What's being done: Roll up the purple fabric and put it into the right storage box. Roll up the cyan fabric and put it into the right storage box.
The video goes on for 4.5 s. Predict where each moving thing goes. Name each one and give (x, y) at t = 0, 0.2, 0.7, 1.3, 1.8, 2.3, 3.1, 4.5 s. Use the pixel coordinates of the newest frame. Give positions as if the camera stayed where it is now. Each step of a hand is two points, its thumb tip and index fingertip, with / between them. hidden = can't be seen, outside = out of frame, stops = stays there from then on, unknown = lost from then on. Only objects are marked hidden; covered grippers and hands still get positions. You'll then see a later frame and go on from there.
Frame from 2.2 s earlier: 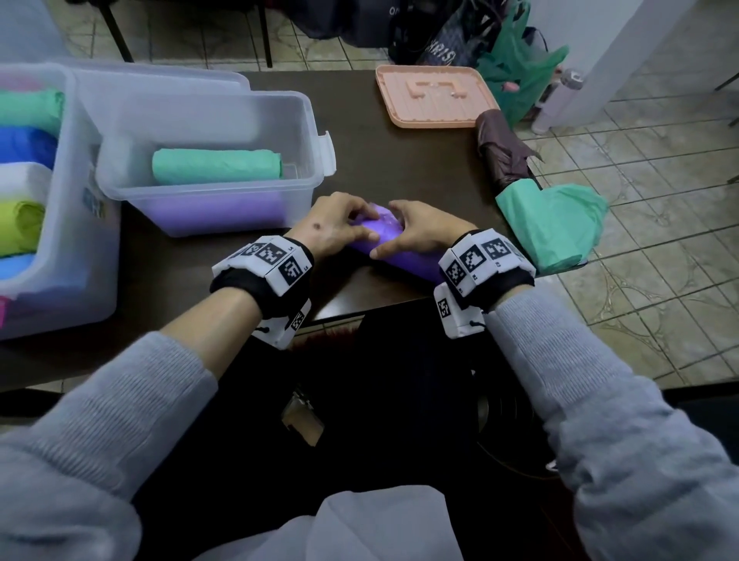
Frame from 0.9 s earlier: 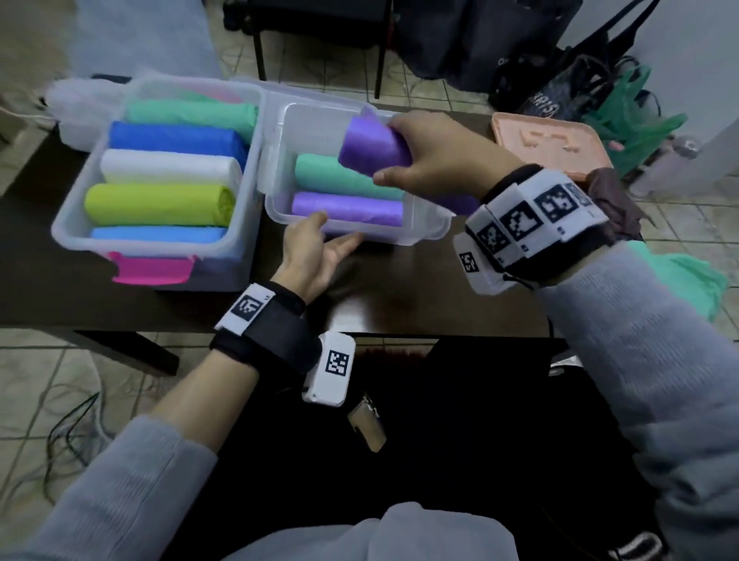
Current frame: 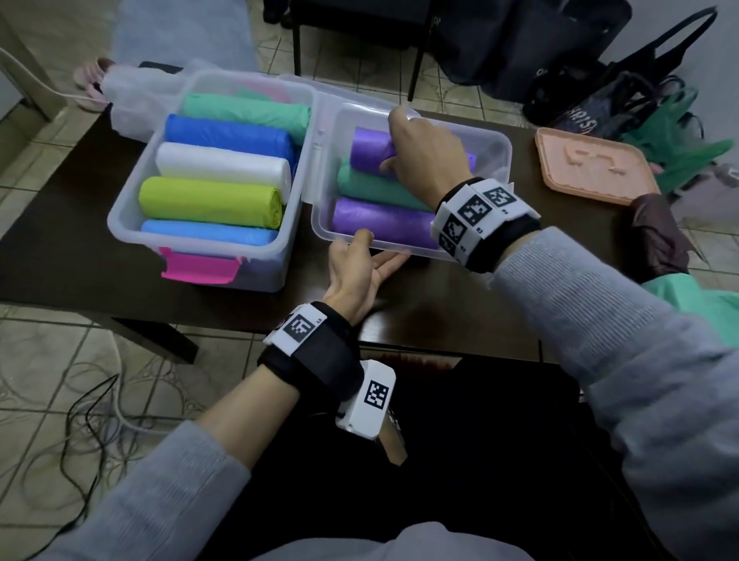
cyan fabric roll: (699, 303) (699, 303) (699, 303) (699, 303) (699, 303) (699, 303) (715, 328) (614, 287)
left hand: (375, 236)/(370, 238) (377, 229)/(376, 229) (378, 223)/(375, 221) (382, 215)/(376, 210) (384, 206)/(371, 203) (408, 207)/(392, 215) (531, 317)/(516, 275) (612, 237)/(590, 236)
right hand: (388, 154)/(399, 125) (386, 163)/(394, 137) (467, 170)/(468, 168) (455, 180)/(459, 157) (497, 190)/(492, 191) (503, 186)/(491, 198) (662, 319)/(703, 324) (550, 360)/(535, 315)

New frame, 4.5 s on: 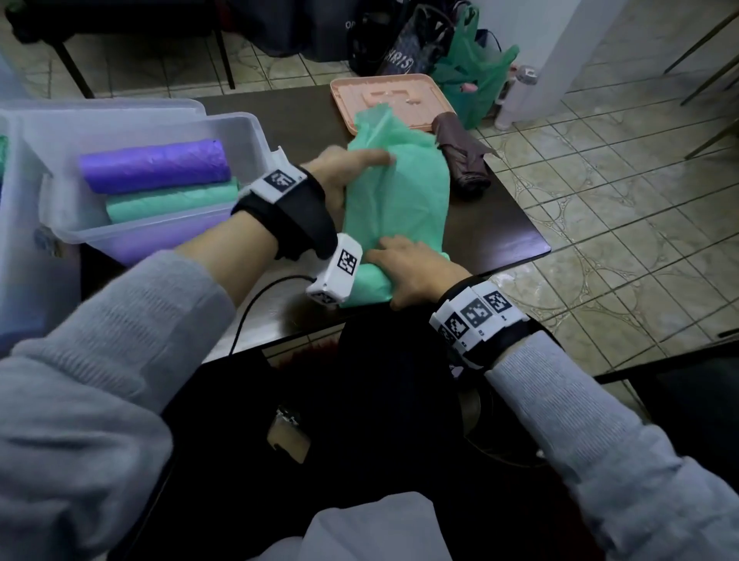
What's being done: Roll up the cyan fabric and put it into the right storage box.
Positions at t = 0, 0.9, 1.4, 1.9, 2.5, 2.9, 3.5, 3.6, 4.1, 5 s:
cyan fabric roll: (395, 214) (384, 228) (369, 229) (366, 232) (362, 231) (365, 233) (374, 237) (376, 236) (372, 226) (375, 221)
left hand: (392, 167)/(381, 172) (406, 199)/(406, 185) (378, 231)/(374, 200) (373, 234)/(373, 202) (363, 254)/(369, 239) (359, 280)/(364, 238) (364, 251)/(375, 229) (368, 257)/(375, 229) (358, 251)/(356, 230) (358, 251)/(370, 216)
right hand: (390, 299)/(367, 263) (397, 302)/(369, 254) (391, 303)/(369, 268) (377, 316)/(364, 272) (368, 280)/(370, 237) (371, 288)/(373, 232) (386, 264)/(385, 237) (383, 257)/(382, 241) (387, 244)/(384, 222) (373, 256)/(380, 216)

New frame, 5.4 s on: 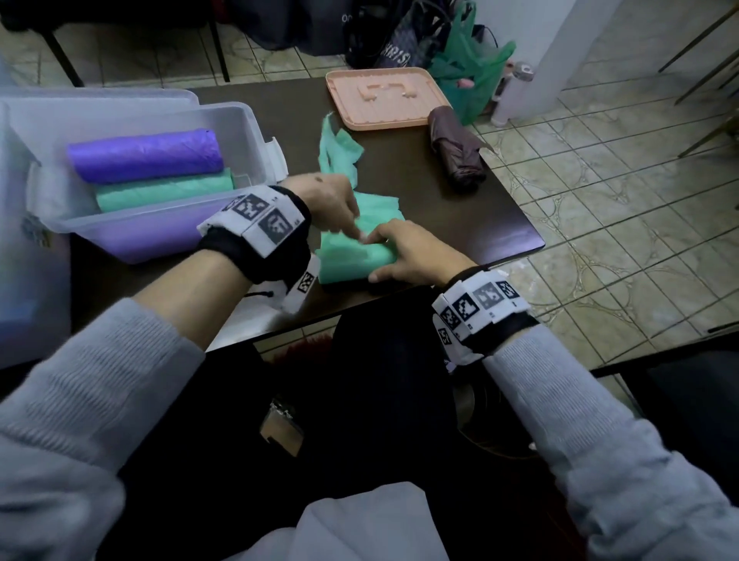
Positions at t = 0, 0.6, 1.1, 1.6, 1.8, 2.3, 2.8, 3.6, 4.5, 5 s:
cyan fabric roll: (356, 245) (366, 239) (367, 239) (356, 245) (358, 247) (357, 250) (367, 253) (361, 233) (369, 238) (355, 243)
left hand: (366, 236)/(352, 219) (375, 132)/(349, 151) (352, 126)/(339, 125) (340, 110)/(307, 82) (343, 187)/(342, 180) (340, 178)/(344, 170) (360, 241)/(366, 231) (356, 251)/(355, 218) (347, 262)/(356, 213) (342, 265)/(347, 248)
right hand: (367, 276)/(367, 238) (368, 275)/(364, 244) (370, 275)/(364, 240) (368, 277)/(364, 246) (368, 277)/(364, 245) (375, 285)/(364, 250) (367, 268)/(364, 246) (374, 242)/(376, 224) (364, 238)/(367, 223) (356, 264)/(364, 230)

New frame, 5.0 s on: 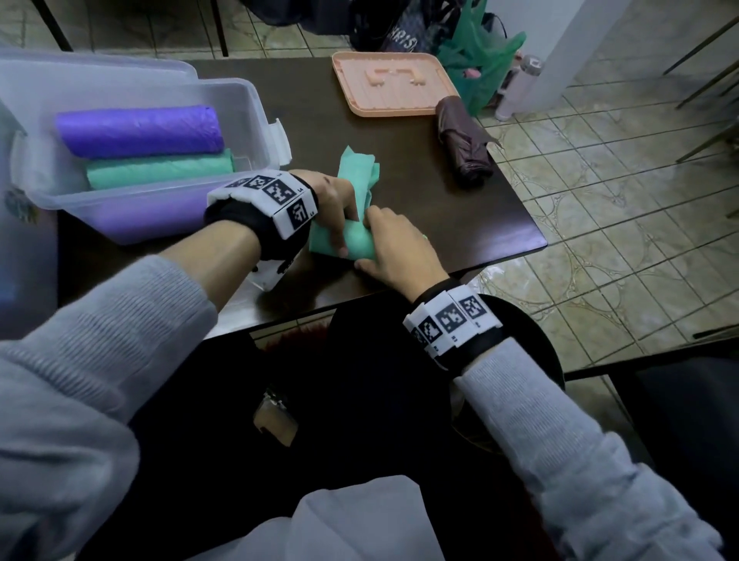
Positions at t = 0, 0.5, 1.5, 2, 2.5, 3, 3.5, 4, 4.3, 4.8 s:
cyan fabric roll: (358, 235) (366, 232) (370, 225) (371, 235) (339, 234) (271, 263) (152, 171) (132, 203) (137, 198) (144, 175)
left hand: (344, 256)/(349, 239) (349, 227)/(358, 208) (344, 241)/(361, 200) (343, 246)/(355, 208) (337, 251)/(332, 214) (93, 170)/(102, 190) (101, 223)/(91, 208) (99, 221)/(91, 199) (98, 214)/(94, 193) (101, 202)/(88, 182)
right hand: (359, 256)/(368, 221) (357, 239)/(366, 231) (373, 212)/(379, 218) (372, 221)/(371, 185) (339, 272)/(345, 225) (248, 285)/(245, 250) (135, 194)/(140, 162) (100, 208)/(96, 181) (99, 189)/(100, 169) (245, 112)/(245, 68)

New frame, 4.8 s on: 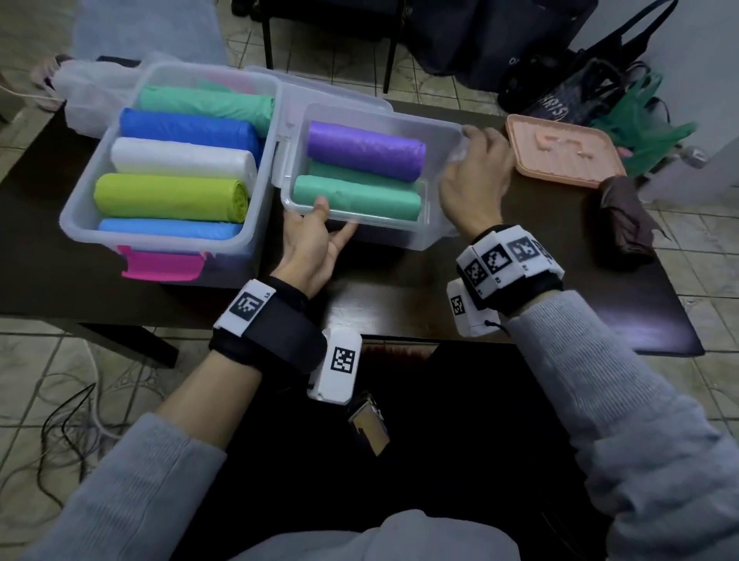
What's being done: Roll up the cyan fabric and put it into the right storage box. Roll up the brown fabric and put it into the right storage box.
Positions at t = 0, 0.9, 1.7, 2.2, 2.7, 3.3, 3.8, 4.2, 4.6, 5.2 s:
brown fabric roll: (628, 219) (628, 219) (625, 208) (621, 211) (558, 229) (519, 261) (530, 270) (537, 272) (520, 263) (516, 255)
left hand: (326, 202)/(316, 184) (328, 185)/(317, 186) (536, 290)/(517, 257) (529, 304)/(513, 262) (530, 305)/(513, 262) (481, 272)/(482, 226) (492, 270)/(526, 241) (505, 265)/(548, 245) (541, 196)/(528, 210) (533, 210)/(541, 203)
right hand: (456, 158)/(467, 124) (469, 171)/(453, 180) (630, 234)/(648, 219) (612, 238)/(627, 232) (572, 273)/(585, 239) (552, 284)/(549, 277) (573, 272)/(565, 255) (560, 308)/(562, 257) (549, 300)/(567, 256) (533, 301)/(544, 253)

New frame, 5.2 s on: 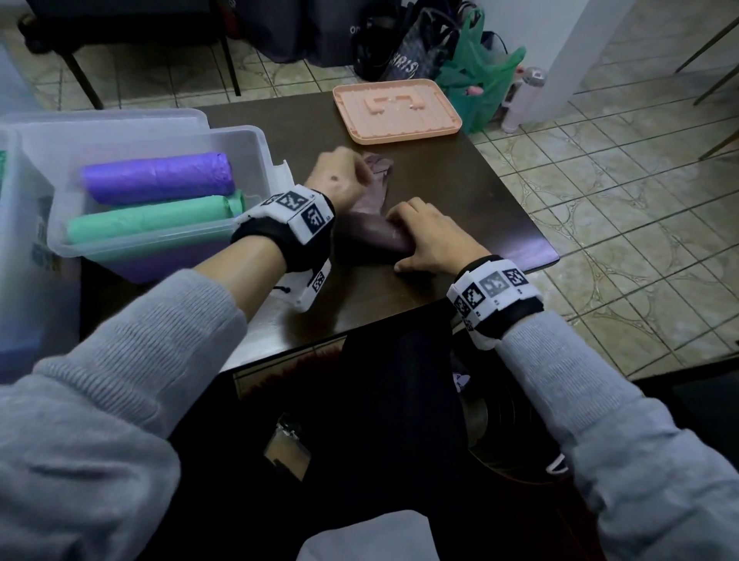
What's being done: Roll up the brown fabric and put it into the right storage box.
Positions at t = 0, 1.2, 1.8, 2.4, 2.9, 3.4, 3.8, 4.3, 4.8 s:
brown fabric roll: (374, 227) (378, 219) (378, 218) (384, 245) (371, 243) (362, 213) (177, 120) (108, 186) (102, 203)
left hand: (360, 180)/(368, 170) (337, 214)/(358, 197) (346, 241)/(357, 205) (352, 232)/(352, 223) (353, 230)/(355, 225) (310, 239)/(291, 248) (24, 204)/(58, 251) (49, 234)/(97, 241) (51, 237)/(98, 242)
right hand: (393, 268)/(390, 217) (385, 257)/(406, 218) (392, 245)/(396, 214) (396, 239)/(395, 239) (369, 250)/(373, 242) (358, 219)/(369, 199) (189, 140)/(199, 98) (123, 197)/(128, 167) (118, 194)/(131, 191)

